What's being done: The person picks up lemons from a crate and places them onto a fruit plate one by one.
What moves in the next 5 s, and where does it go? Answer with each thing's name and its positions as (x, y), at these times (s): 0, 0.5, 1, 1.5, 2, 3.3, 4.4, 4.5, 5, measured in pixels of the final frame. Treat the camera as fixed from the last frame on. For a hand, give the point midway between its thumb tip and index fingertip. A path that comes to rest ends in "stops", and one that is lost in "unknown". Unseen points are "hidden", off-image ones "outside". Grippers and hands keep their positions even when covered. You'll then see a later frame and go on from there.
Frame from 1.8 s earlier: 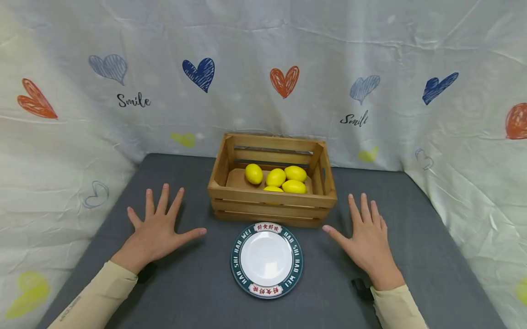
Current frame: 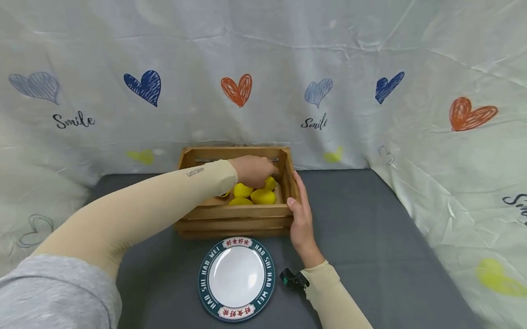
yellow lemon: (268, 183) (269, 185) (269, 187) (257, 176) (230, 186) (226, 262) stops
left hand: (269, 181) (268, 184) (269, 186) (258, 179) (231, 191) (226, 262) (242, 252) (248, 240) (253, 184)

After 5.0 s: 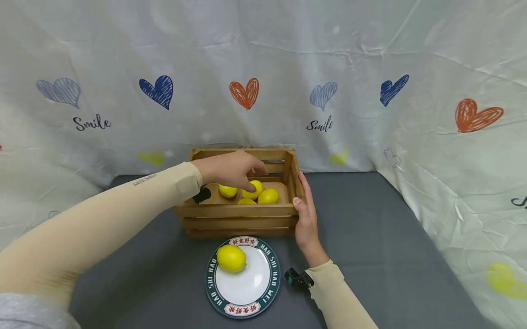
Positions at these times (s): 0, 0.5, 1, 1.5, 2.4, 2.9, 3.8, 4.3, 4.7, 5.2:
yellow lemon: (253, 189) (255, 189) (257, 189) (258, 188) (245, 181) (235, 186) (237, 213) (256, 235) (261, 247) (261, 248)
left hand: (260, 184) (259, 188) (260, 189) (260, 190) (248, 186) (240, 191) (245, 219) (261, 241) (265, 251) (265, 253)

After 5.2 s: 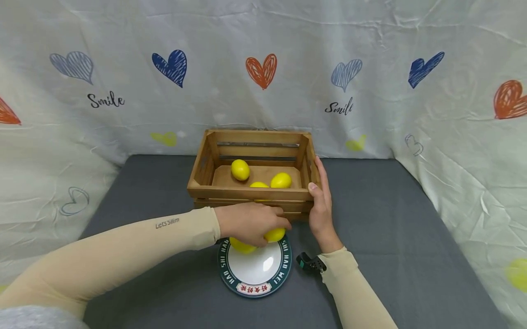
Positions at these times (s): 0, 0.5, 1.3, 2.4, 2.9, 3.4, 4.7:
yellow lemon: (274, 234) (270, 237) (268, 237) (262, 235) stops
left hand: (278, 238) (273, 242) (269, 242) (285, 204) (289, 171) (289, 180) (288, 182)

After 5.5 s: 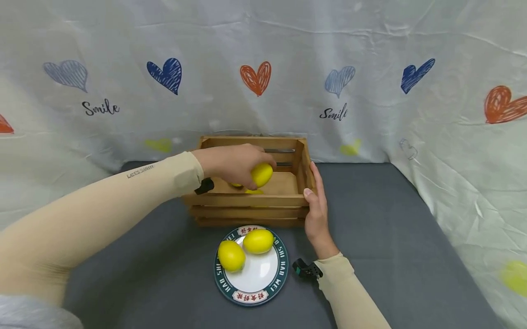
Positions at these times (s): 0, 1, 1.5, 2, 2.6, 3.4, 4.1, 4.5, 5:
yellow lemon: (260, 175) (248, 225) (246, 273) (247, 285) (247, 285) (244, 281) stops
left hand: (264, 180) (252, 231) (248, 277) (248, 290) (247, 290) (262, 259) (250, 170) (245, 176) (240, 180)

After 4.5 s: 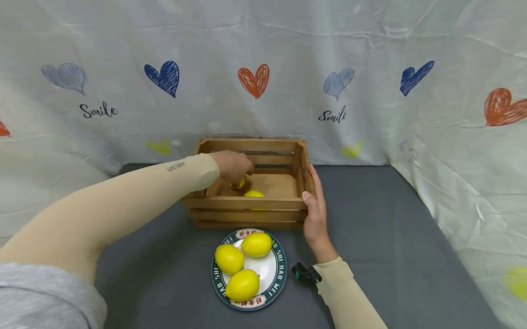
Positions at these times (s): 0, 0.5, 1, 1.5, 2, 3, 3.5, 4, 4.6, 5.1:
yellow lemon: (238, 181) (239, 183) (234, 184) (237, 178) (238, 173) (263, 238) (270, 265) (276, 278) (277, 283) (272, 274)
left hand: (244, 178) (239, 182) (231, 187) (235, 181) (239, 180) (264, 241) (269, 266) (276, 277) (275, 285) (280, 278)

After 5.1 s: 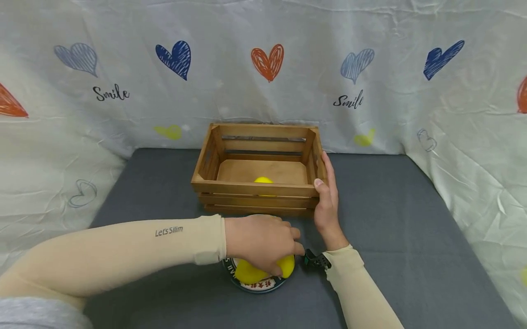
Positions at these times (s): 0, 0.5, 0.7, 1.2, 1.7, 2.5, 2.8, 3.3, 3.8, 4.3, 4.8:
yellow lemon: (263, 181) (263, 181) (263, 181) (263, 181) (267, 183) (267, 182) (268, 181) (267, 173) (264, 165) (287, 205) (292, 237)
left hand: (289, 265) (288, 177) (275, 167) (276, 177) (272, 183) (271, 186) (271, 184) (267, 176) (267, 173) (289, 211) (293, 241)

